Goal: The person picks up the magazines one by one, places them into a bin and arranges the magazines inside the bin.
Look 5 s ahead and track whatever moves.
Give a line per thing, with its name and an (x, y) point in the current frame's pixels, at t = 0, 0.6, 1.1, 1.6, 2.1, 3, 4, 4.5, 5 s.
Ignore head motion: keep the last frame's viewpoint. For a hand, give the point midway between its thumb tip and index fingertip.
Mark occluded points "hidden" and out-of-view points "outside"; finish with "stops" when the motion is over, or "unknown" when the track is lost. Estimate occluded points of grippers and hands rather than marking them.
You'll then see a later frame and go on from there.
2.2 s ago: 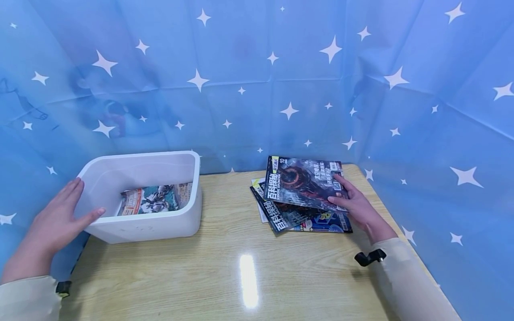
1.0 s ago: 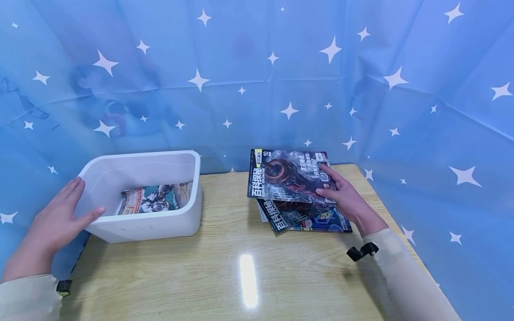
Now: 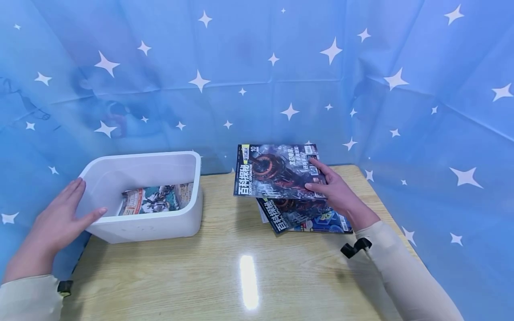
dark magazine with red ring cover: (279, 170) (271, 168) (264, 166) (256, 164) (245, 163) (227, 163) (205, 164) (193, 164) (182, 163)
right hand: (315, 171) (308, 169) (302, 167) (294, 164) (283, 163) (266, 162) (243, 163) (229, 161) (220, 161)

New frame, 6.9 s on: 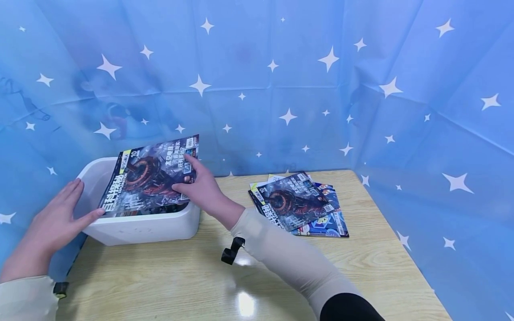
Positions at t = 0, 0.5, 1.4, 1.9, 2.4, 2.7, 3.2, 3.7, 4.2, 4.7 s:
dark magazine with red ring cover: (151, 177) (144, 178) (135, 181) (138, 184) (141, 184) (153, 197) stops
right hand: (184, 169) (176, 169) (167, 172) (164, 178) (161, 176) (163, 170) (175, 175) (221, 185) (269, 194) (293, 195)

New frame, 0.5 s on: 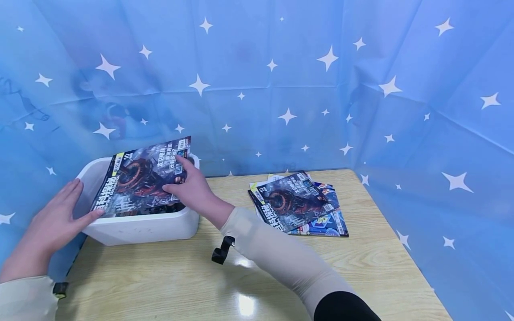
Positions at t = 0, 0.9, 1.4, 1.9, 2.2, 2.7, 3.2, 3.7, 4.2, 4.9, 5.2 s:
dark magazine with red ring cover: (144, 178) (134, 181) (137, 184) (141, 184) (152, 197) stops
right hand: (175, 169) (167, 172) (163, 178) (161, 176) (162, 169) (174, 175) (221, 185) (269, 193) (293, 195) (319, 193) (326, 193)

